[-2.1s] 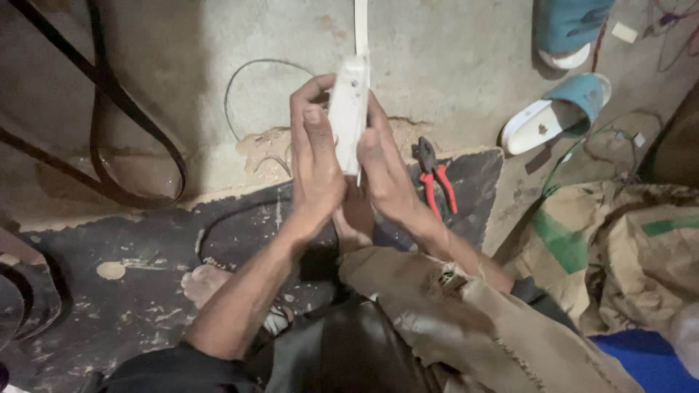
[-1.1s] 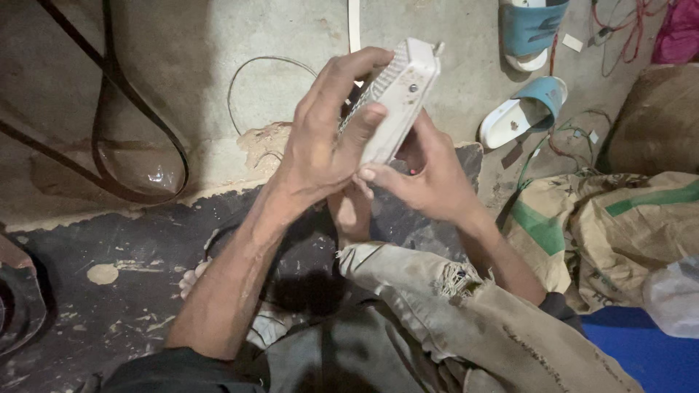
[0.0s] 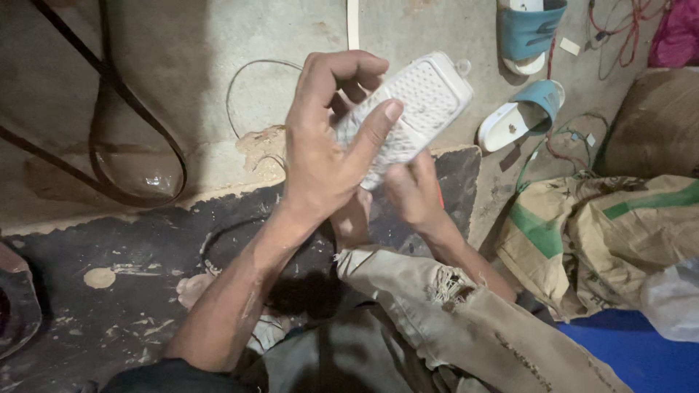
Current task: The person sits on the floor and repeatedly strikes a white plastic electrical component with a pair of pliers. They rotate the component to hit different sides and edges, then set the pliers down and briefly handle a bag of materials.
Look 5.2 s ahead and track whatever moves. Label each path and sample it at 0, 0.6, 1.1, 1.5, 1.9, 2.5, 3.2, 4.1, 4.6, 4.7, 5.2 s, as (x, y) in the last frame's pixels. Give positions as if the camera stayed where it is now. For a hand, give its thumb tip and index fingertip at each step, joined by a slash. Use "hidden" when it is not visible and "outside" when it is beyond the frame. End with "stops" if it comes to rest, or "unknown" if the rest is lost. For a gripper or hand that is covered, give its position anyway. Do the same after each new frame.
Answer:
white plastic electrical component: (406, 115) (409, 127) (427, 144) (443, 153) (453, 155) (448, 167) (440, 161) (431, 169) (443, 176) (445, 176) (432, 173)
left hand: (392, 111)/(365, 61) (438, 162)/(373, 102) (467, 164)/(394, 102) (400, 164)/(391, 123) (416, 143)/(413, 119) (396, 128)/(403, 112) (339, 75)/(344, 82) (389, 145)/(403, 127) (419, 148)/(412, 139) (417, 151)/(412, 139) (403, 147)/(401, 135)
right hand: (385, 158)/(380, 112) (452, 148)/(400, 130) (475, 144)/(418, 130) (479, 180)/(425, 127) (492, 178)/(450, 124) (495, 168)/(441, 139) (475, 153)/(408, 160) (472, 170)/(423, 134) (466, 180)/(392, 178) (465, 181)/(389, 185) (479, 177)/(401, 185)

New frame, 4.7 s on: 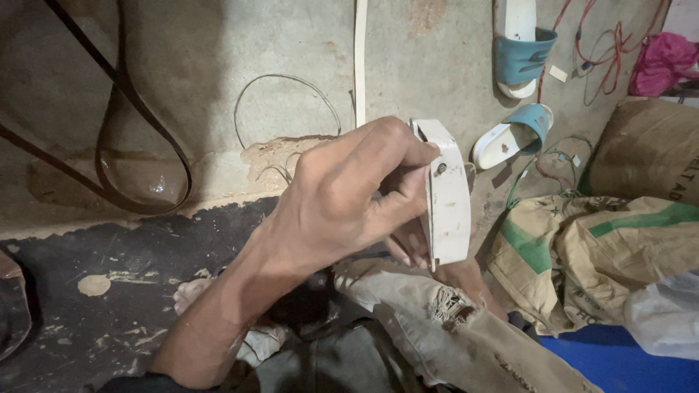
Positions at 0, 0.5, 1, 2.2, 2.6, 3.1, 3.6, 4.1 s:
white plastic electrical component: (447, 193) (435, 190) (445, 183) (405, 160) (403, 162) (417, 166) (383, 158) (360, 162)
left hand: (423, 169)/(419, 158) (411, 165)/(410, 154) (410, 162)/(410, 147) (423, 194)/(387, 110) (411, 185)/(390, 109) (405, 180)/(400, 115) (317, 134)/(315, 126) (341, 108)/(350, 92)
right hand: (464, 198)/(390, 199) (477, 194)/(402, 199) (493, 200)/(436, 150) (393, 187)/(444, 154) (380, 192)/(436, 159) (402, 200)/(456, 147) (387, 183)/(402, 142) (360, 177)/(376, 146)

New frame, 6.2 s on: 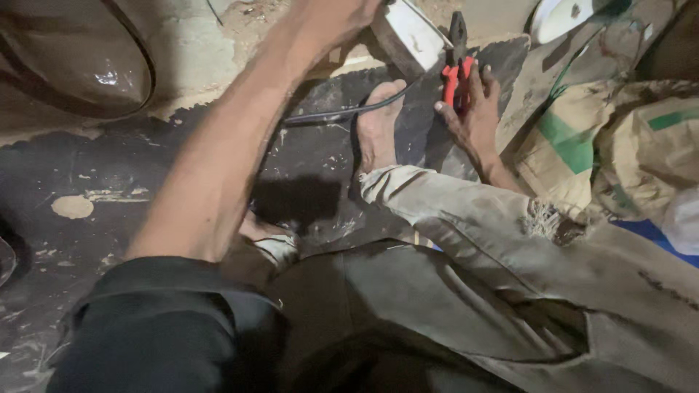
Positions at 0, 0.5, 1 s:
red-handled pliers: (458, 61) (450, 98) (450, 98)
right hand: (434, 100)/(476, 53) (416, 68)/(440, 20) (417, 69)/(441, 17)

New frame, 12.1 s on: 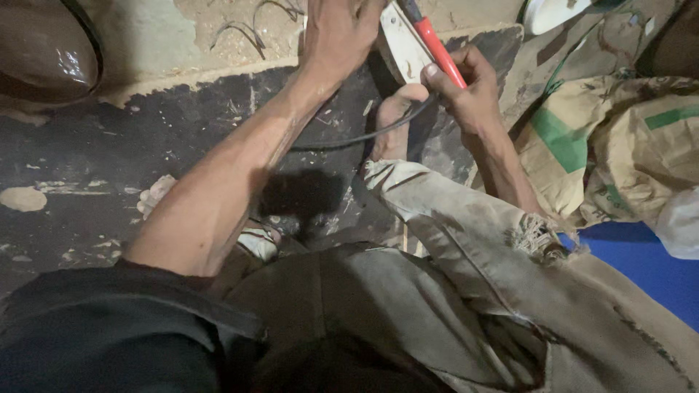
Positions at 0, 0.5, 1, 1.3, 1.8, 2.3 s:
white plastic electrical component: hidden hidden (385, 27) (373, 34) (360, 27) (377, 5)
red-handled pliers: (427, 35) (483, 13) outside outside stops
small metal nail: hidden hidden hidden hidden (185, 56) outside
right hand: (434, 72)/(447, 73) (470, 54)/(458, 57) (461, 18)/outside (402, 52)/(401, 5) (361, 34)/(388, 9) (371, 14)/outside

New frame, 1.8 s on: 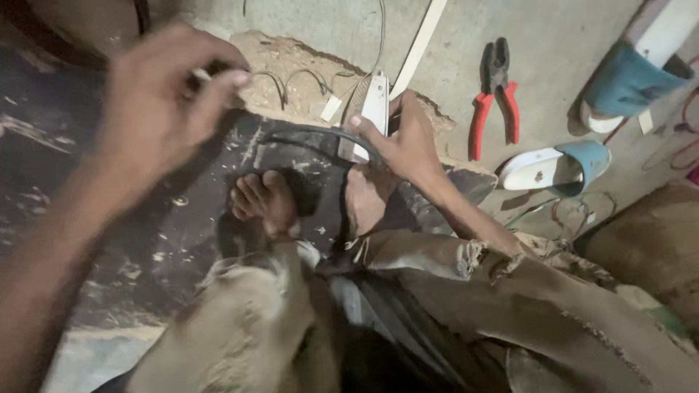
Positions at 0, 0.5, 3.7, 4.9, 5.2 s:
white plastic electrical component: (368, 116) (389, 106) hidden (380, 133) (380, 130)
red-handled pliers: (496, 96) (496, 96) (496, 96) (462, 108) (473, 110)
small metal nail: (203, 75) (371, 43) hidden (408, 85) (408, 85)
left hand: (247, 75)/(243, 73) (373, 55)/(369, 43) unknown
right hand: (366, 122)/(396, 114) (380, 111)/(411, 108) (458, 110)/(515, 80) (448, 143)/(475, 100) (451, 145)/(488, 101)

